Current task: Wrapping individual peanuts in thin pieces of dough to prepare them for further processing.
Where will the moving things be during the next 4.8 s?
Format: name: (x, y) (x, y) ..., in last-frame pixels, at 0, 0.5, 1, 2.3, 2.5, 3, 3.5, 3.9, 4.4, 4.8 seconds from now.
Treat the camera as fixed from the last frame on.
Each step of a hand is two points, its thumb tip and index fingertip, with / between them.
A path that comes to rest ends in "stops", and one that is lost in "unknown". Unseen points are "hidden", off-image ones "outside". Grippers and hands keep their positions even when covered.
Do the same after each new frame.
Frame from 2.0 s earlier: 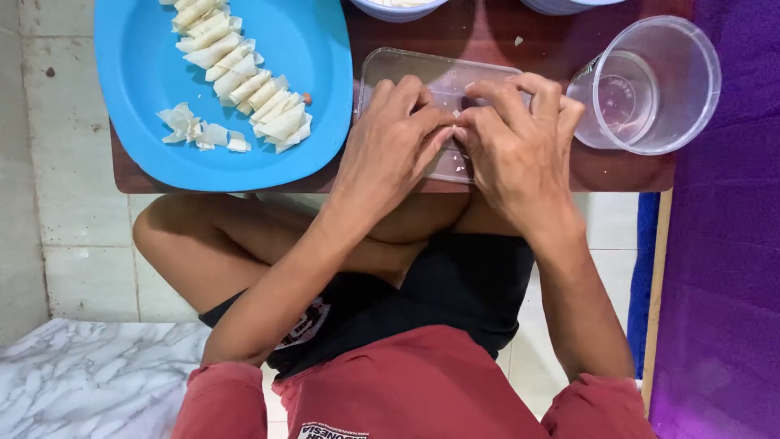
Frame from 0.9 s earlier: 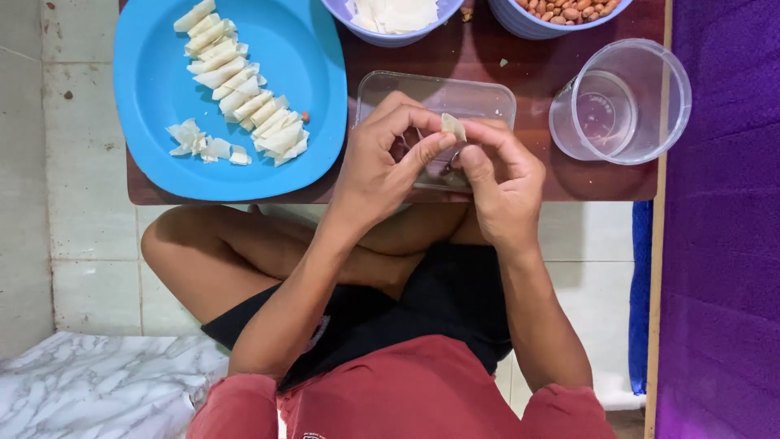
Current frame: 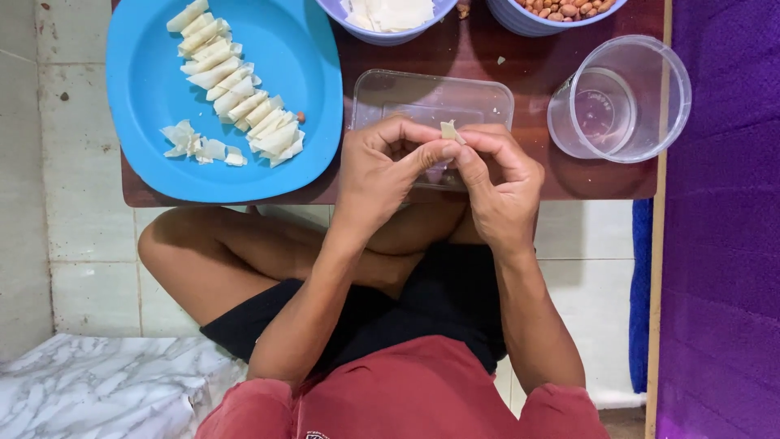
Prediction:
small rolled dough wrapper with peanut: (448, 130) (448, 128) (463, 129) (523, 133) (518, 136) (519, 143) (509, 143) (513, 157) (509, 150) (510, 151)
left hand: (459, 148)/(450, 134) (454, 141)/(456, 125) (468, 144)/(464, 135) (514, 152)/(522, 137) (511, 159)/(516, 146) (512, 164)/(517, 152) (503, 161)/(511, 147) (517, 174)/(519, 159) (510, 164)/(511, 148) (515, 166)/(514, 149)
right hand: (455, 145)/(451, 138) (457, 140)/(454, 131) (484, 129)/(473, 136) (559, 176)/(555, 147) (544, 178)/(535, 144) (529, 186)/(526, 147) (523, 189)/(520, 151) (518, 164)/(525, 152) (517, 158)/(517, 160) (518, 161)/(519, 156)

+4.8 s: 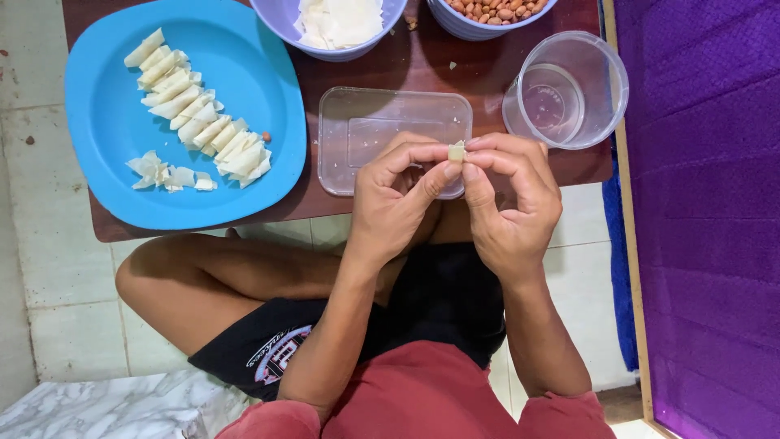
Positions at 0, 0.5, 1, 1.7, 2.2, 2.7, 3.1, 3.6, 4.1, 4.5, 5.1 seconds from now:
small rolled dough wrapper with peanut: (456, 152) (457, 161) (459, 165) (452, 155) (437, 173) (392, 200) (298, 189) (249, 175) (228, 166) (227, 192) (227, 185)
thin flat square of dough: (245, 160) (245, 160) (245, 160) (245, 160) (245, 160) (245, 160) (245, 160) (241, 171) (189, 156) stops
left hand: (463, 166)/(461, 150) (462, 175)/(460, 159) (464, 180)/(465, 168) (457, 169)/(456, 155) (448, 190)/(433, 170) (399, 226)/(391, 188) (205, 200)/(199, 185) (216, 188)/(209, 177) (156, 180)/(144, 172) (160, 185)/(152, 176) (166, 186)/(157, 177)
right hand: (463, 161)/(464, 157) (464, 166)/(463, 160) (474, 157)/(470, 171) (465, 168)/(459, 156) (447, 186)/(438, 174) (395, 211)/(395, 204) (301, 195)/(303, 193) (258, 183)/(257, 178) (233, 164)/(228, 160) (218, 165)/(229, 162) (253, 149)/(226, 128)

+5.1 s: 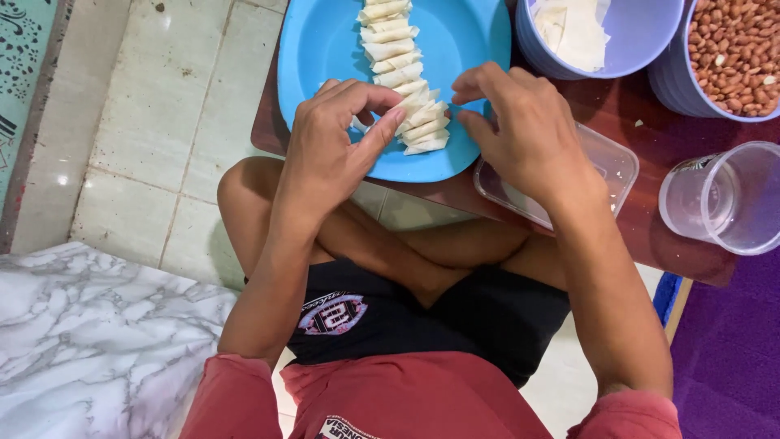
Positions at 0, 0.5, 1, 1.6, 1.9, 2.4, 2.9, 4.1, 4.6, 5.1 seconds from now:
thin flat square of dough: (416, 102) (420, 109) (463, 138) (607, 165) (591, 171) (580, 184) (579, 167) (585, 185) (586, 171) (581, 172)
left hand: (404, 117)/(399, 105) (403, 119)/(400, 106) (452, 145)/(452, 136) (620, 162)/(592, 166) (617, 165)/(588, 170) (614, 170)/(616, 174) (604, 158)/(627, 131) (621, 177)/(580, 197) (605, 171)/(610, 173) (602, 172)/(615, 130)
right hand: (467, 119)/(464, 90) (466, 111)/(453, 59) (538, 151)/(543, 104) (636, 184)/(618, 154) (610, 177)/(633, 145) (584, 191)/(636, 144) (581, 183)/(619, 145) (629, 178)/(594, 209) (612, 176)/(608, 163) (602, 182)/(621, 167)

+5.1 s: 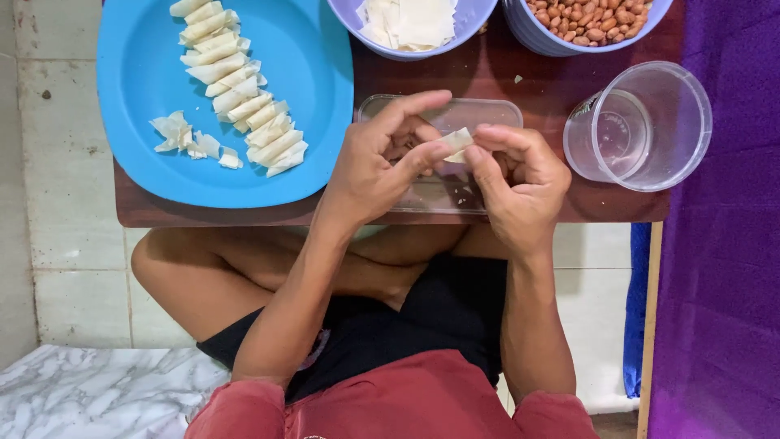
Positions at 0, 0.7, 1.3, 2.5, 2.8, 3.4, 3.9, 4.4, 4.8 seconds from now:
thin flat square of dough: (455, 145) (458, 138) (434, 144) (446, 141) (451, 137) (443, 143) (445, 147) (442, 145) (442, 140)
left hand: (447, 149)/(448, 102) (445, 141)/(447, 131) (449, 149)/(450, 115) (441, 139)/(451, 135) (443, 141)/(442, 144) (450, 156)/(447, 137) (446, 150)/(449, 148) (444, 147)/(447, 143) (440, 134)/(447, 129)
right hand: (471, 151)/(482, 131) (451, 150)/(467, 112) (448, 152)/(448, 144) (467, 136)/(464, 134) (472, 134)/(471, 131) (466, 139)/(461, 140) (461, 138)/(463, 134) (455, 136)/(452, 132) (445, 148)/(448, 143)

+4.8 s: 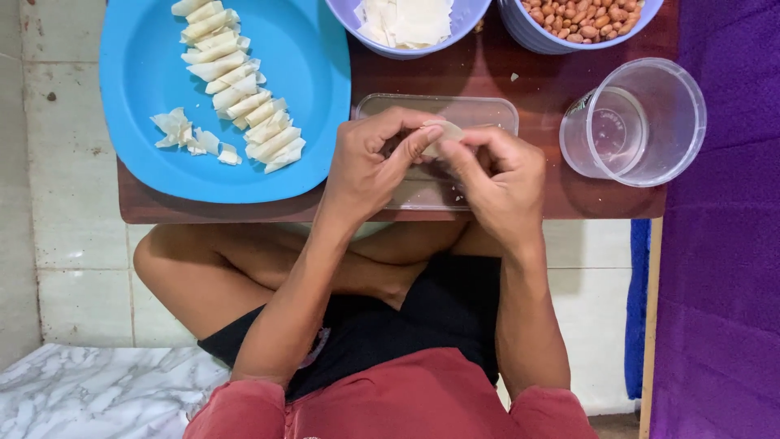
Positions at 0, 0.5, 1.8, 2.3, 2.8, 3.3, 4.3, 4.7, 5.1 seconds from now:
thin flat square of dough: (440, 137) (440, 147) (440, 152) (443, 147) (445, 145) (448, 137) (434, 147) (427, 148) (430, 159)
left hand: (437, 131)/(444, 126) (441, 137)/(446, 133) (441, 137)/(447, 136) (440, 135)/(445, 121) (435, 147)/(439, 137) (445, 139)/(448, 139) (440, 134)/(445, 124) (437, 142)/(440, 127) (438, 134)/(441, 136)
right hand: (443, 145)/(445, 141) (448, 146)/(446, 142) (438, 150)/(439, 139) (443, 150)/(447, 139) (442, 154)/(454, 123) (448, 151)/(457, 113) (446, 155)/(460, 112) (446, 149)/(439, 156) (443, 148)/(436, 165)

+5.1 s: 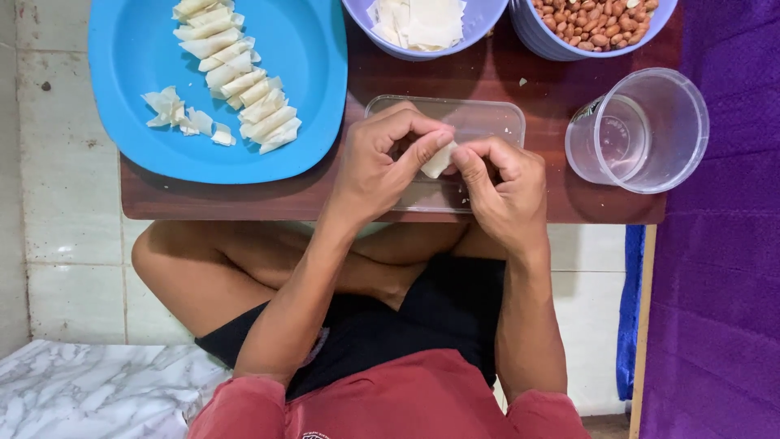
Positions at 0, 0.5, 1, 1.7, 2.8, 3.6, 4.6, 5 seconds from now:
thin flat square of dough: (439, 159) (447, 136) (452, 148) (460, 144) (451, 142) (439, 159) (447, 156) (455, 142)
left hand: (448, 133)/(451, 136) (456, 152)/(454, 116) (452, 147)/(455, 139) (449, 144)/(456, 140) (442, 149)/(444, 143) (450, 142)/(454, 147) (456, 140)/(461, 128) (449, 141)/(455, 136)
right hand: (452, 148)/(445, 165) (471, 140)/(460, 144) (468, 142)/(462, 144) (474, 135)/(467, 135) (464, 147)/(497, 98) (453, 152)/(449, 169) (460, 142)/(451, 154) (460, 145)/(453, 155)

